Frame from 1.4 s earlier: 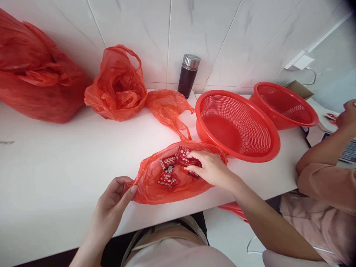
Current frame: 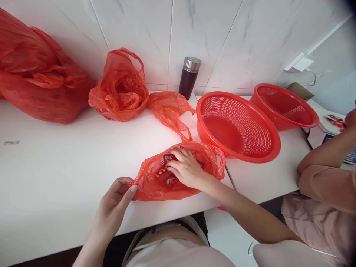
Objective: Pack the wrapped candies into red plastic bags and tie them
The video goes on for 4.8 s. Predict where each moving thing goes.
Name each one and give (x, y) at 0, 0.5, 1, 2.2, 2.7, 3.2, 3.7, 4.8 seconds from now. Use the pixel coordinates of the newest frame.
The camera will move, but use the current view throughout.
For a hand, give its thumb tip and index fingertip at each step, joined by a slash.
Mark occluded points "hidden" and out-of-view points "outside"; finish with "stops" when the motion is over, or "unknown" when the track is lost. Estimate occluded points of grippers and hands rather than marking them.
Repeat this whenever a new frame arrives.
red plastic bag with candies: (172, 177) (172, 176) (173, 175) (174, 176) (176, 177) (177, 179) (179, 179) (144, 180)
red candy with yellow picture: hidden (181, 165) (180, 164) (190, 170) (186, 174) (186, 174) (186, 174) hidden
red and silver candy: hidden (193, 173) (195, 169) (192, 156) (195, 169) (200, 173) (200, 167) hidden
right hand: (169, 168)/(168, 168) (184, 156)/(179, 156) (200, 167)/(193, 161) (188, 160)/(191, 158) (200, 172)/(197, 165) (202, 179)/(199, 168) (207, 161)/(202, 155) (312, 55)/(298, 74)

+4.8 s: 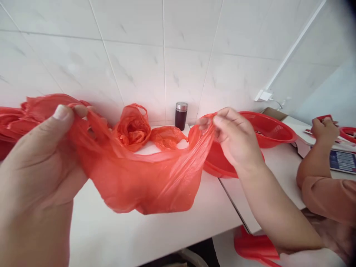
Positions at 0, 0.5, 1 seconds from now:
red plastic bag with candies: (150, 178) (140, 154) (127, 189)
left hand: (62, 107)/(81, 112) (117, 124)/(121, 108) (134, 124)/(127, 144)
right hand: (216, 119)/(215, 125) (168, 106)/(173, 106) (138, 134)/(141, 131)

